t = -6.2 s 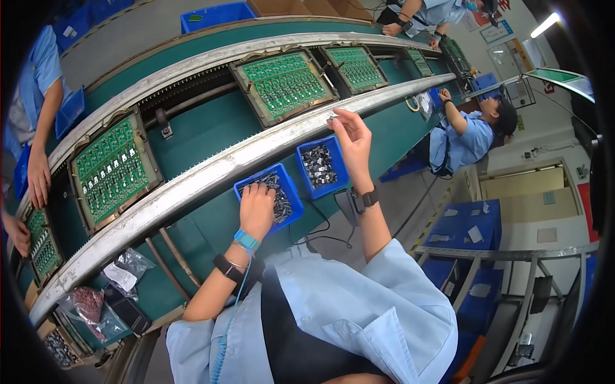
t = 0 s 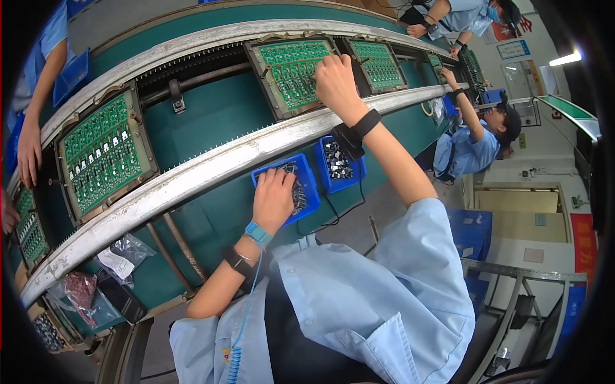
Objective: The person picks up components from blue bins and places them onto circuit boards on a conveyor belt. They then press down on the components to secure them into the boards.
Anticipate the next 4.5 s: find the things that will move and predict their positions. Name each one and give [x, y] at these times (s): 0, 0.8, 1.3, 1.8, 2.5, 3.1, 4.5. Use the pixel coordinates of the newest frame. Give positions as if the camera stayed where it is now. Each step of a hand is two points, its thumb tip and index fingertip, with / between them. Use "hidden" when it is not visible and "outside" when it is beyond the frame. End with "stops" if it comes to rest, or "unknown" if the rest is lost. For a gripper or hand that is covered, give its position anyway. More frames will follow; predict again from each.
right hand: [320, 75]/[322, 75] [313, 78]/[315, 76] [312, 74]/[315, 72] [315, 76]/[314, 75] [317, 82]/[309, 79] [346, 97]/[333, 79] [323, 185]/[322, 179]

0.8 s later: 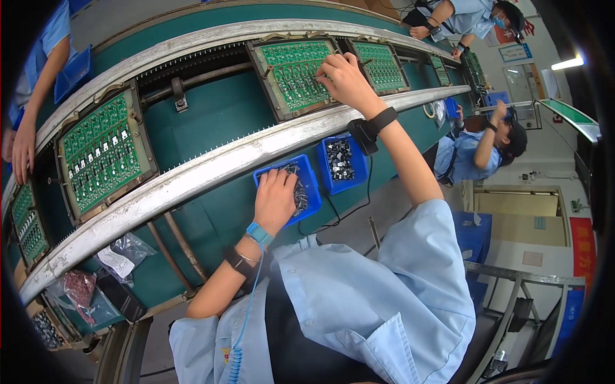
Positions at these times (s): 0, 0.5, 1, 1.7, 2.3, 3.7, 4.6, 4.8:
right hand: [320, 79]/[322, 77] [319, 75]/[322, 73] [322, 76]/[321, 75] [324, 82]/[316, 79] [353, 98]/[341, 80] [328, 185]/[327, 179] [328, 180]/[327, 173] [325, 182]/[321, 172]

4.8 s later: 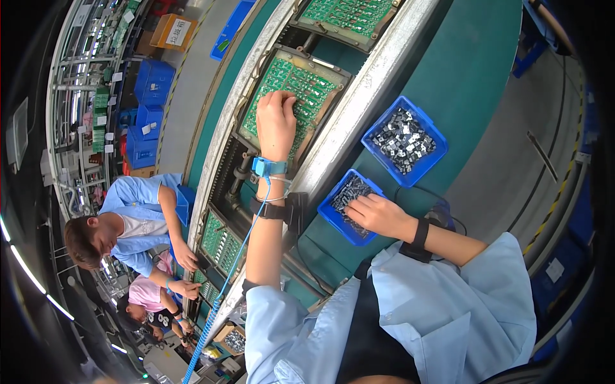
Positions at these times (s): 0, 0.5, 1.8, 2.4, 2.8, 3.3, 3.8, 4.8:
left hand: [291, 97]/[290, 97] [290, 98]/[288, 97] [289, 103]/[287, 101] [289, 106]/[287, 105] [289, 107]/[287, 105] [288, 108]/[286, 108] [289, 110]/[288, 108] [277, 143]/[276, 139]
right hand: [359, 216]/[351, 209] [359, 215]/[350, 209] [357, 212]/[355, 210] [357, 215]/[354, 212] [359, 215]/[350, 208] [357, 214]/[352, 209] [359, 215]/[351, 209] [350, 238]/[343, 233]

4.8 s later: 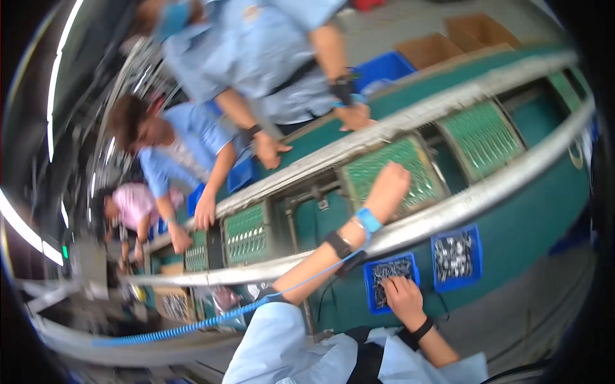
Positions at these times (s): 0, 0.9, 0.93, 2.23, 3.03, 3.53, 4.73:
small black cylindrical capacitor: hidden hidden hidden hidden [407, 262] [409, 223] [387, 188]
left hand: [400, 185]/[401, 182] [416, 210]/[416, 211] [404, 204]/[405, 205] [410, 183]/[409, 180] [369, 228]/[377, 214] [377, 276]/[378, 269] [381, 271]/[383, 266]
right hand: [386, 288]/[385, 281] [371, 296]/[372, 292] [367, 291]/[368, 287] [395, 278]/[394, 273] [408, 268]/[408, 262] [408, 229]/[411, 218] [388, 187]/[389, 186]

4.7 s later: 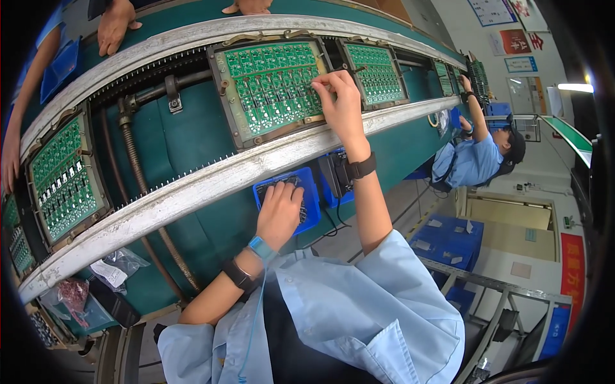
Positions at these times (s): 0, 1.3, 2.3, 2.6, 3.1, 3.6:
small black cylindrical capacitor: hidden hidden hidden hidden [353, 101] [355, 74]
left hand: [298, 199]/[299, 192] [297, 198]/[301, 188] [303, 195]/[304, 189] [329, 201]/[328, 196] [350, 106]/[349, 99] [355, 74]/[352, 69]
right hand: [316, 84]/[317, 82] [310, 84]/[313, 83] [325, 99]/[312, 90] [340, 105]/[325, 90] [383, 169]/[385, 165] [370, 170]/[373, 169]

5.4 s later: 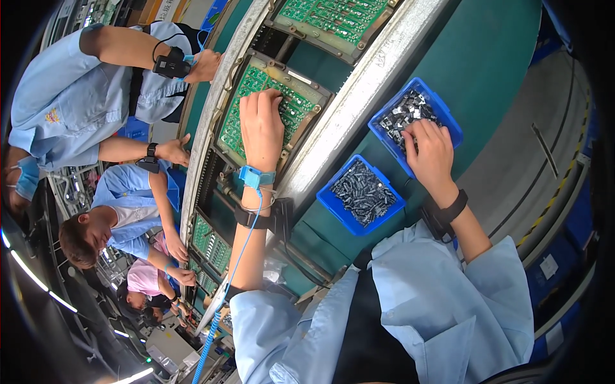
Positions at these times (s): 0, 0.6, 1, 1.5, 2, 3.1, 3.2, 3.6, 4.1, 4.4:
small black cylindrical capacitor: [281, 96] [280, 97] [279, 98] [281, 99] [282, 98] [281, 106] [283, 107] [286, 121] hidden hidden

